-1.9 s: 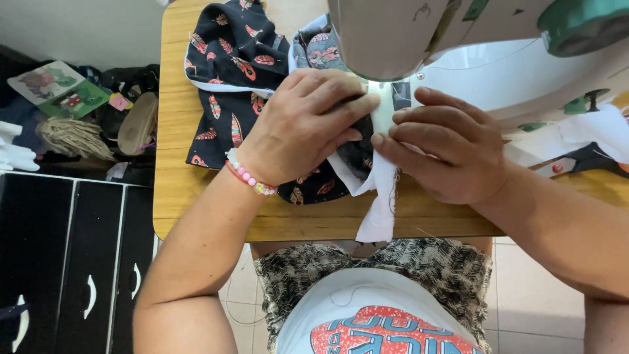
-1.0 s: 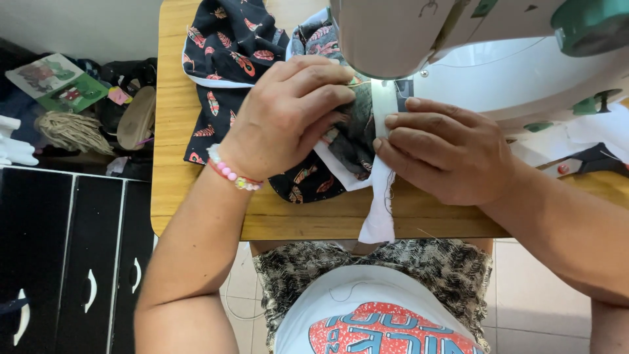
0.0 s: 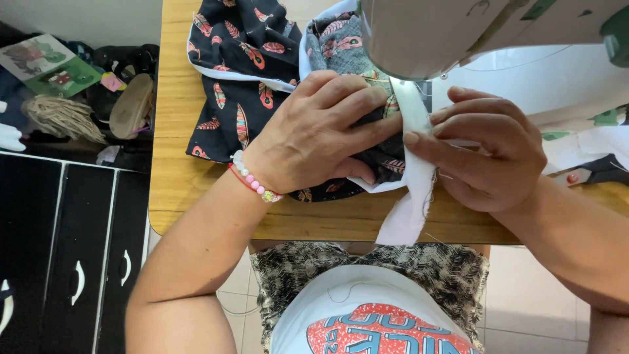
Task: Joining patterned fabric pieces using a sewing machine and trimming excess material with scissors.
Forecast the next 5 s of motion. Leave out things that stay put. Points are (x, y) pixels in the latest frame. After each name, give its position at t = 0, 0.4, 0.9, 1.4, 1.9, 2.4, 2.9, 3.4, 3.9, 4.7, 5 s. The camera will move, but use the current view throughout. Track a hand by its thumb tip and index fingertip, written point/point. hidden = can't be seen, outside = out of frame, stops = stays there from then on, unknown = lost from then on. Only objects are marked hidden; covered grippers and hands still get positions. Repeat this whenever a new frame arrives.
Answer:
black feather-print garment with white binding: (293, 100) (294, 97) (295, 94) (297, 93) (294, 96) (292, 95) (291, 96) (291, 95) (291, 95) (303, 103) (312, 103)
left hand: (388, 186)/(398, 115) (385, 189)/(391, 130) (379, 173)/(385, 130) (365, 101)/(379, 68) (358, 20)/(366, 23) (379, 27)/(385, 7) (381, 25)/(383, 14) (366, 29)/(369, 23) (351, 24)/(359, 20) (406, 173)/(398, 152) (362, 160)/(380, 150)
right hand: (432, 149)/(411, 139) (415, 150)/(404, 144) (402, 152)/(394, 149) (403, 155)/(389, 147) (401, 158)/(390, 149) (403, 150)/(390, 145) (405, 144)/(387, 139) (413, 139)/(388, 130) (413, 133)/(388, 122) (413, 132)/(394, 112) (441, 131)/(433, 120)

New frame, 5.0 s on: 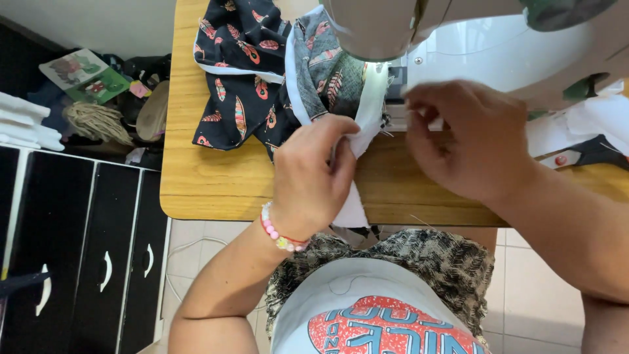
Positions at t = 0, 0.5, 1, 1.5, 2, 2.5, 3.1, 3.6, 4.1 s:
left hand: (340, 143)/(356, 133) (354, 131)/(354, 96) (315, 146)/(346, 103) (335, 141)/(334, 110) (333, 157)/(340, 133) (360, 173)/(362, 158) (366, 171)/(360, 140) (342, 166)/(352, 151) (377, 178)/(364, 147)
right hand: (415, 114)/(407, 104) (380, 140)/(374, 135) (375, 150)/(375, 132) (376, 142)/(372, 136) (372, 149)/(378, 141) (371, 152)/(394, 154) (370, 152)/(383, 149) stops

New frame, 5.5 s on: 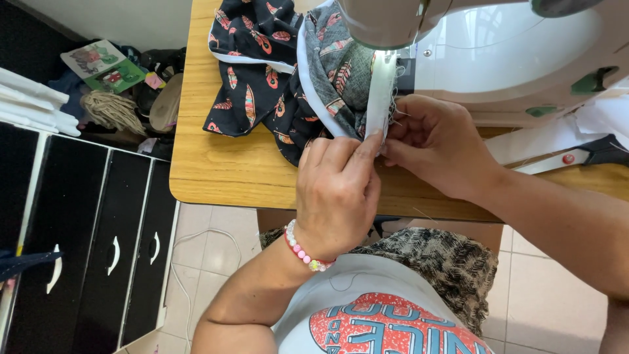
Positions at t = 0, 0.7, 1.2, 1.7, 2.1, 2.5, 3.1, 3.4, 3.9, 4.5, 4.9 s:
black feather-print garment with white binding: (299, 83) (298, 82) (299, 79) (299, 78) (299, 79) (295, 77) (291, 71) stops
left hand: (363, 162)/(379, 132) (380, 156)/(387, 125) (378, 126)/(381, 113) (355, 112)/(361, 104) (351, 128)/(376, 109) (373, 128)/(385, 77) (342, 98)/(369, 68) outside (352, 13)/outside (348, 21)/outside (361, 17)/outside
right hand: (380, 148)/(377, 139) (390, 118)/(397, 149) (408, 116)/(396, 142) (414, 97)/(401, 85) (399, 97)/(380, 81) (404, 107)/(390, 101) (396, 114)/(384, 105) (389, 113)/(380, 105) (386, 108)/(378, 102) (385, 108)/(378, 100) (389, 103)/(380, 96)

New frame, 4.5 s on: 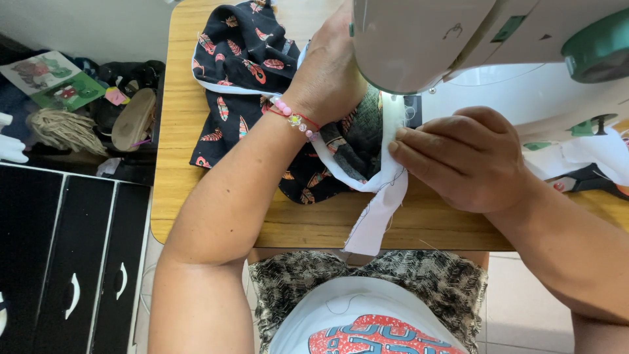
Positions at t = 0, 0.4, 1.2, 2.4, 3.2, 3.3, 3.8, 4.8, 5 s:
black feather-print garment with white binding: (290, 106) (291, 107) (292, 104) (292, 101) (293, 99) (291, 99) (300, 97) (298, 79) (301, 80)
left hand: (350, 56)/(384, 31) (363, 52)/(380, 32) (364, 38)/(369, 28) (358, 30)/(349, 34) (345, 22)/(344, 29) (343, 22)/(345, 28) (310, 73)/(325, 45) (403, 140)/(401, 125) (405, 140)/(400, 140)
right hand: (403, 153)/(395, 144) (408, 149)/(396, 139) (411, 135)/(394, 128) (424, 125)/(400, 115) (417, 126)/(404, 106) (419, 126)/(403, 106) (424, 129)/(403, 113) (425, 160)/(408, 145) (428, 156)/(407, 150)

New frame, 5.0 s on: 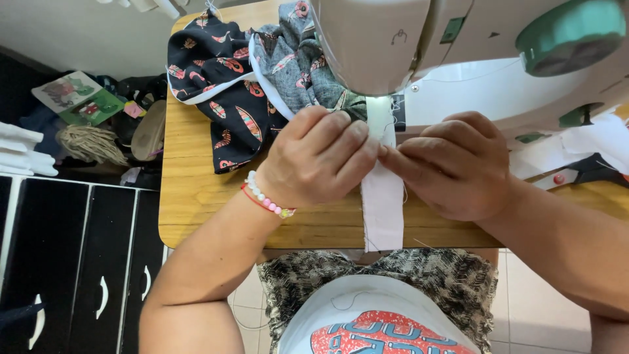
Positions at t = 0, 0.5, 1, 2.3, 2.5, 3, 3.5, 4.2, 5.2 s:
left hand: (373, 142)/(372, 142) (373, 154)/(381, 133) (356, 141)/(366, 130) (385, 174)/(394, 169) (360, 149)/(372, 140) (331, 60)/(335, 67) (329, 27)/(339, 26) (338, 52)/(347, 46) (338, 50)/(342, 47)
right hand: (399, 156)/(381, 151) (384, 180)/(379, 177) (390, 175)/(387, 163) (393, 141)/(378, 132) (393, 152)/(378, 140) (382, 153)/(377, 148) (384, 150)/(378, 148) (382, 147)/(374, 143) (386, 140)/(376, 134)

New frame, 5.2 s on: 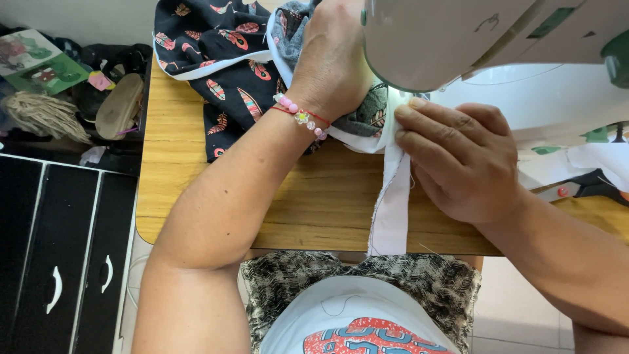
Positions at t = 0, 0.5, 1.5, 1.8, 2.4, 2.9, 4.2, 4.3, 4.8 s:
black feather-print garment with white binding: (275, 79) (275, 74) (275, 72) (276, 72) (278, 74) (281, 77) (235, 79) (231, 78) (241, 80)
left hand: (358, 39)/(366, 36) (356, 28)/(365, 22) (345, 30)/(353, 25) (345, 21)/(355, 15) (349, 25)/(378, 21) (358, 53)/(410, 30) (302, 118)/(312, 115) (295, 107)/(310, 92) (330, 120)/(315, 97)
right hand: (412, 142)/(399, 135) (414, 142)/(400, 138) (414, 135)/(405, 130) (415, 131)/(407, 121) (469, 118)/(440, 103) (476, 74)/(488, 86) (368, 120)/(365, 115) (371, 126)/(368, 127) (408, 116)/(406, 121)

